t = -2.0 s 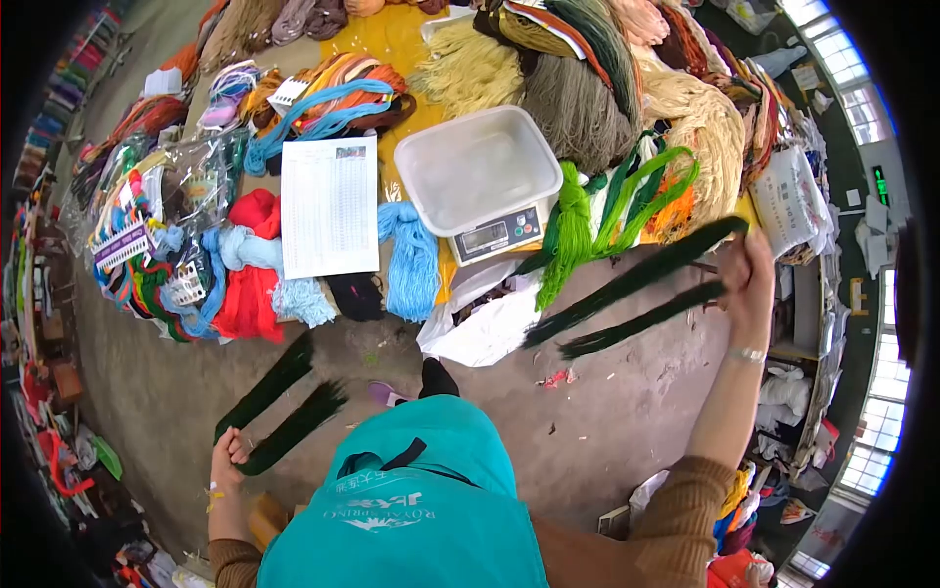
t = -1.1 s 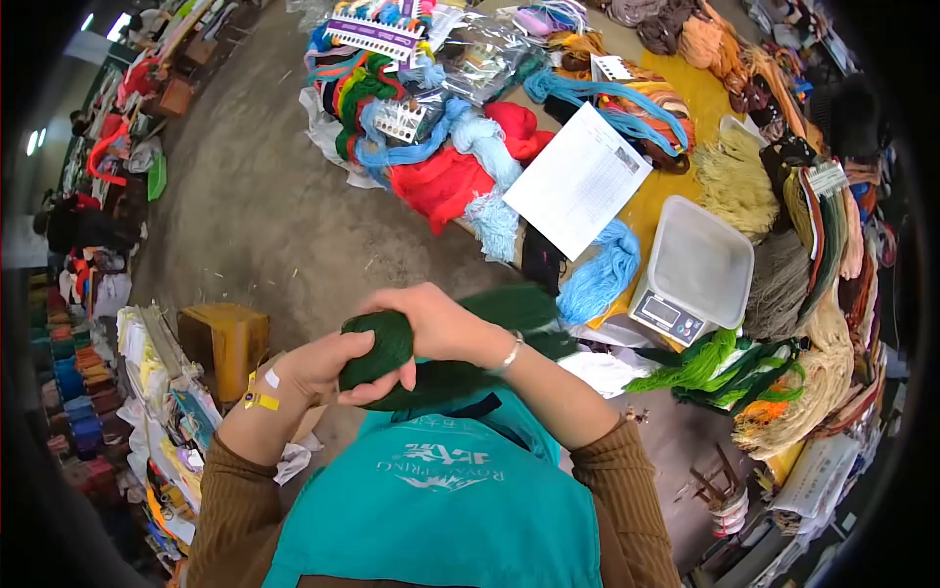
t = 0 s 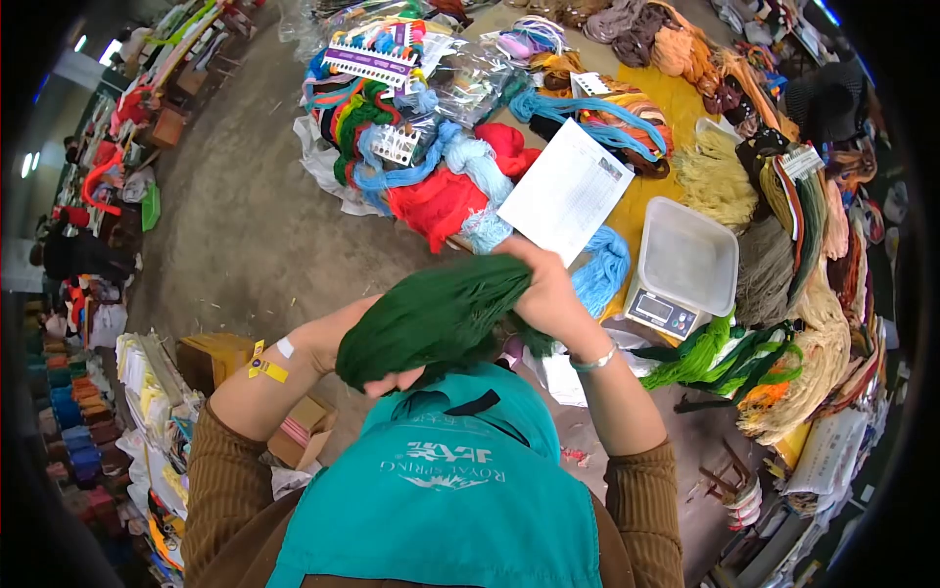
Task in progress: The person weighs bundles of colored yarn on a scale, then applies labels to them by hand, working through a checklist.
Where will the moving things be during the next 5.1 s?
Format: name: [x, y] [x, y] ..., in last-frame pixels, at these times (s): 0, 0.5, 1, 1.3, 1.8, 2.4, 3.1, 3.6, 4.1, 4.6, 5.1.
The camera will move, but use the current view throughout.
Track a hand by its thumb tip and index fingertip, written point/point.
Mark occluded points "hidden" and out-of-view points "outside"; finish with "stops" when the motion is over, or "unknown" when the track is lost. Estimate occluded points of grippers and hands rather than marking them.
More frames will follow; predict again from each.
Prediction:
thick dark green yarn skein: [429, 316] [429, 367] [394, 225] [434, 323] [426, 303] [479, 331] [516, 352] [557, 380] [621, 381] [688, 353] [694, 350]
left hand: [421, 332]/[445, 339] [478, 495]/[575, 391] [409, 253]/[418, 215] [427, 393]/[480, 348] [431, 342]/[433, 337] [459, 321]/[473, 301] [530, 366]/[534, 342] [576, 381]/[582, 361] [583, 325]/[588, 315] [499, 288]/[503, 289] [452, 191]/[446, 187]
right hand: [493, 294]/[492, 270] [482, 333]/[474, 298] [462, 285]/[459, 278] [490, 288]/[479, 267] [445, 338]/[475, 267] [531, 345]/[538, 340] [518, 365]/[533, 338] [551, 396]/[571, 362] [627, 397]/[650, 376] [718, 339]/[735, 350] [714, 352]/[723, 359]

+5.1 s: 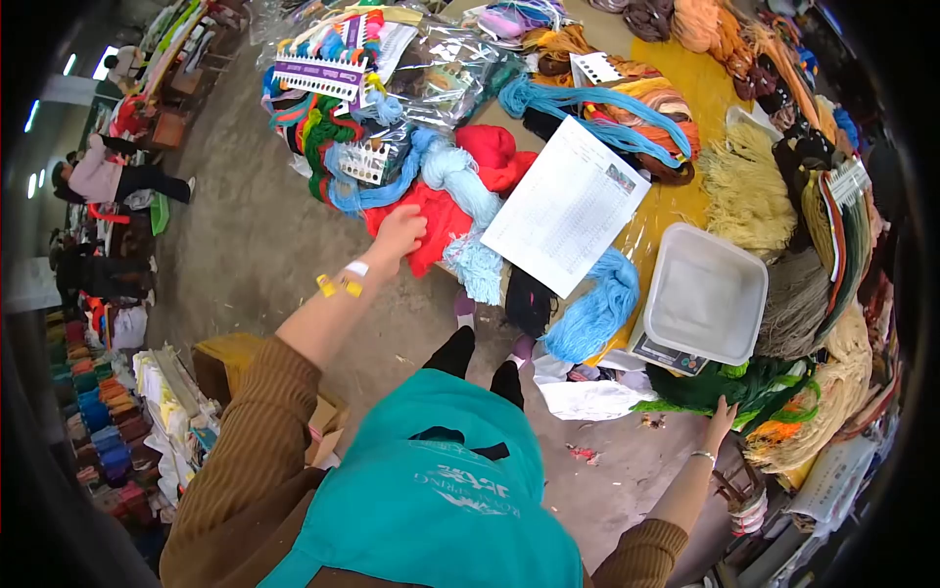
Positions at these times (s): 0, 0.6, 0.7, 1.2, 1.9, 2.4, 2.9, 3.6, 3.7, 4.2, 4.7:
thick sky-blue yarn skein: [596, 309] [596, 309] [596, 309] [596, 309] [595, 302] [571, 333] [481, 351] [445, 316] [441, 314] [443, 287] [461, 277]
left hand: [424, 220]/[420, 212] [440, 177]/[429, 154] [441, 177]/[431, 152] [431, 182]/[430, 162] [400, 211]/[406, 203] [492, 323]/[506, 309] [487, 397]/[492, 371] [423, 357]/[418, 346] [416, 351]/[408, 341] [395, 230]/[399, 216] [420, 182]/[425, 183]
right hand: [724, 396]/[734, 398] [603, 429]/[605, 428] [580, 421]/[580, 420] [567, 383]/[572, 376] [599, 298]/[612, 290] [580, 379]/[571, 364] [495, 406]/[510, 392] [441, 362]/[440, 358] [439, 353]/[437, 350] [429, 314]/[428, 308] [442, 298]/[441, 292]

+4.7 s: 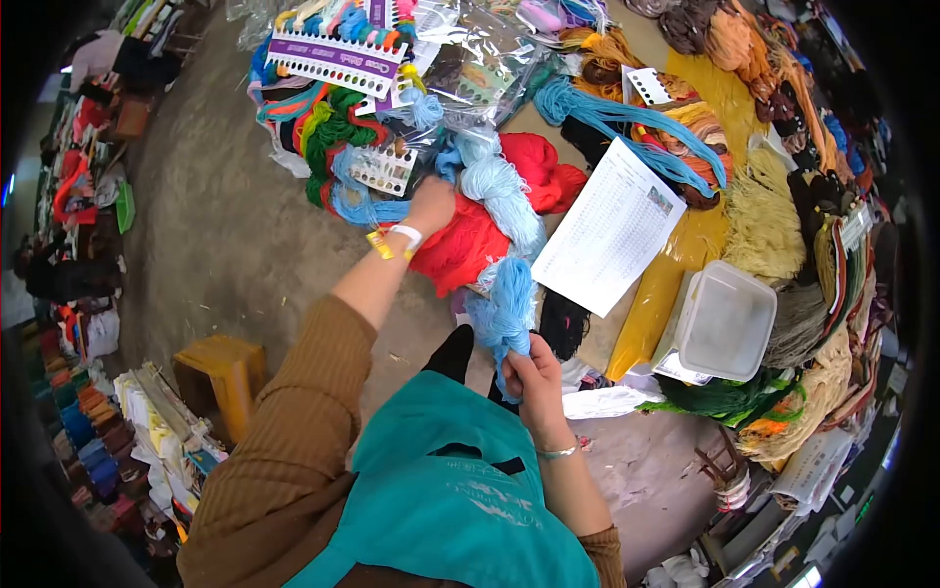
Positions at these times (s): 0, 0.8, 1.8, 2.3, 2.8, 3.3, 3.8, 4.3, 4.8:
thick sky-blue yarn skein: [505, 309] [439, 325] [461, 223] stops
thin sky-blue yarn skein: [399, 209] [414, 386] [394, 349] [509, 409] [531, 446] [545, 462] [550, 453] [561, 443] [573, 451]
left hand: [448, 194]/[450, 193] [386, 407]/[406, 398] [368, 406]/[385, 397] [493, 448]/[510, 427] [527, 487]/[544, 461] [533, 488]/[546, 475] [550, 478]/[560, 447] [550, 455]/[563, 427] [561, 468]/[578, 431]
right hand: [512, 352]/[508, 344] [462, 394]/[449, 379] [460, 333]/[458, 313] [505, 435]/[498, 429] [532, 481]/[527, 476] [555, 480]/[559, 473] [563, 468]/[555, 467] [581, 448]/[566, 458] [594, 450]/[586, 461]

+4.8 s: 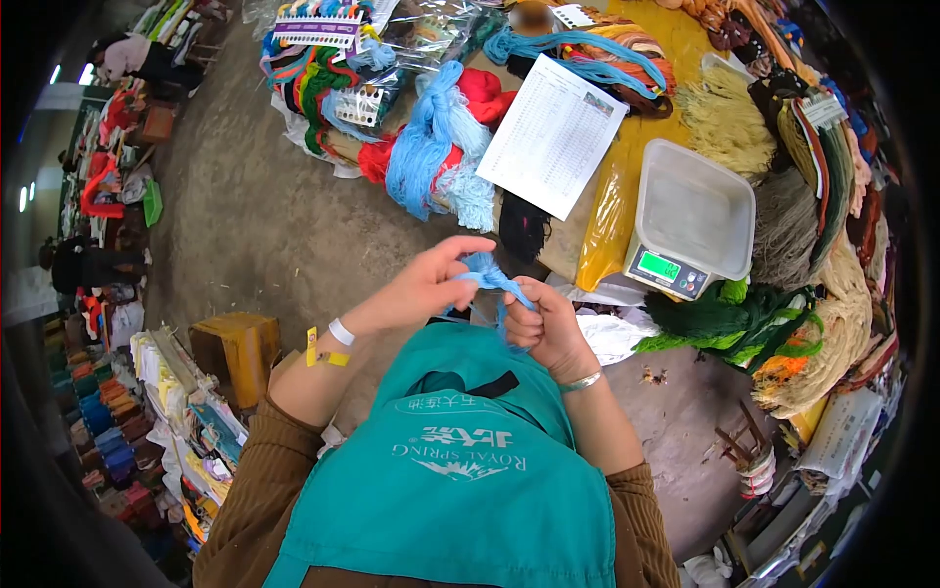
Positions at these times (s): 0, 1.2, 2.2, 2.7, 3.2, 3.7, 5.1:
thick sky-blue yarn skein: [421, 147] [421, 147] [421, 147] [429, 140] [420, 139] [367, 142] [543, 278]
thin sky-blue yarn skein: [492, 279] [439, 298] [540, 289] [732, 344] [817, 223] [707, 193] [705, 227]
left hand: [474, 289]/[491, 252] [359, 279]/[389, 268] [416, 139]/[404, 116] [425, 117]/[419, 95] [395, 112]/[400, 111] [336, 145]/[352, 127] [497, 327]/[505, 288]
right hand: [522, 289]/[513, 299] [530, 304]/[510, 306] [555, 398]/[567, 395] unknown

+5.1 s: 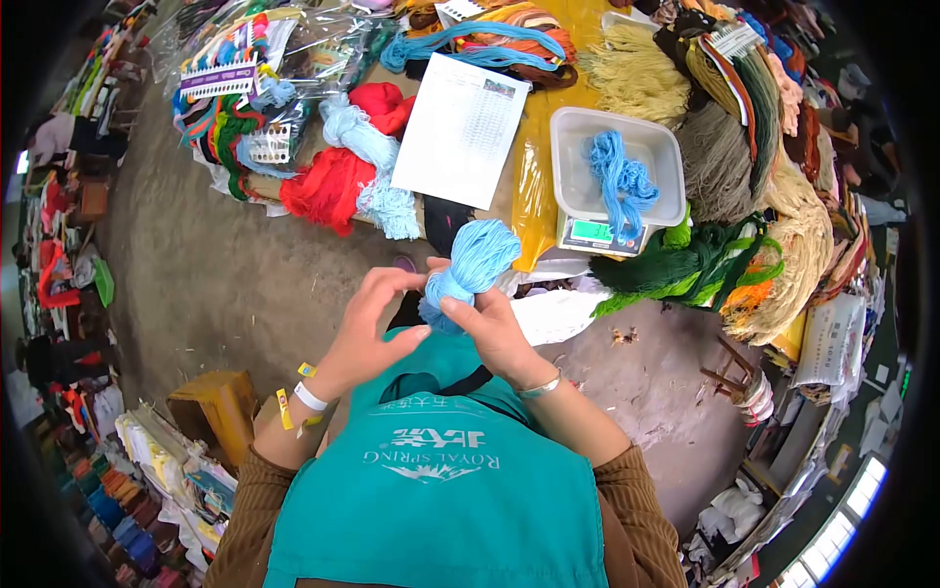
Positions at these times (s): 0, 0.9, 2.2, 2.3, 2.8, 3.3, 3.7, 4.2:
thick sky-blue yarn skein: [467, 272] [485, 255] [488, 117] [482, 116] [452, 111] [421, 111] [421, 113] [323, 146]
thin sky-blue yarn skein: [621, 182] [621, 182] [609, 211] [590, 204] [561, 193] [543, 176] [532, 167] [486, 72]
left hand: [426, 331]/[425, 292] [459, 263]/[484, 257] [555, 179]/[529, 83] [548, 170]/[511, 72] [456, 124]/[454, 73] [395, 96]/[416, 64] [365, 111]/[396, 74] [236, 157]/[258, 125]
right hand: [445, 304]/[433, 272] [585, 265]/[596, 255] [582, 100]/[572, 95] [565, 97]/[556, 91] [513, 73]/[507, 72] [516, 55]/[528, 52] [490, 44]/[500, 51] outside

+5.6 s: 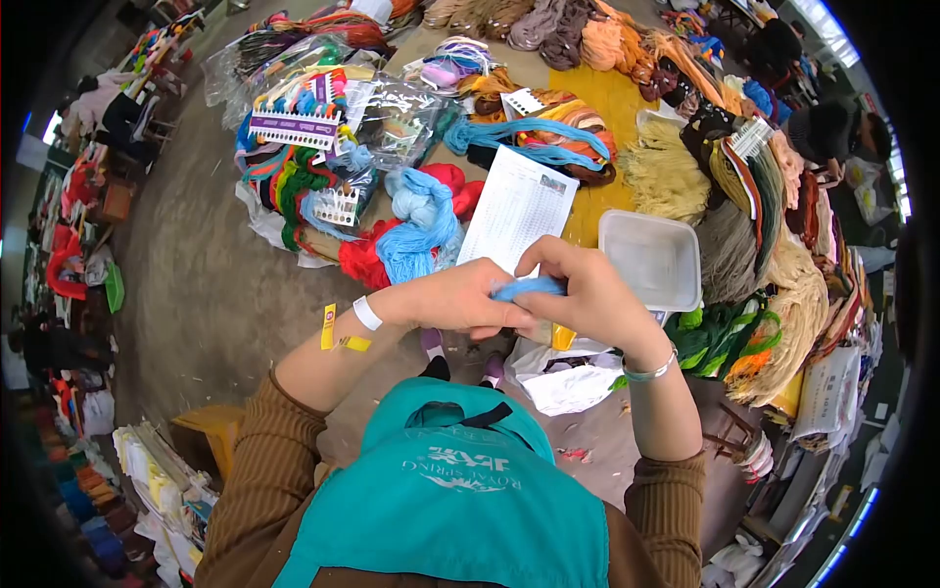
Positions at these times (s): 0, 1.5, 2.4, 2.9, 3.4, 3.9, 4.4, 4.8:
thick sky-blue yarn skein: [417, 223] [417, 223] [417, 223] [414, 223] [442, 260] [445, 309] [456, 381] [458, 385]
thin sky-blue yarn skein: [526, 290] [568, 349] [694, 350] stops
left hand: [524, 330]/[522, 330] [630, 361]/[628, 388] [440, 251]/[443, 258] [441, 203]/[426, 193] [426, 269]/[431, 262] [435, 321]/[438, 325] [369, 356]/[367, 365] [319, 333]/[325, 325]
right hand: [534, 298]/[528, 272] [591, 389]/[610, 343] [725, 334]/[731, 330] [577, 369]/[573, 365] [451, 277]/[463, 243] [478, 320]/[460, 301] [511, 406]/[512, 398] [545, 435]/[547, 428]

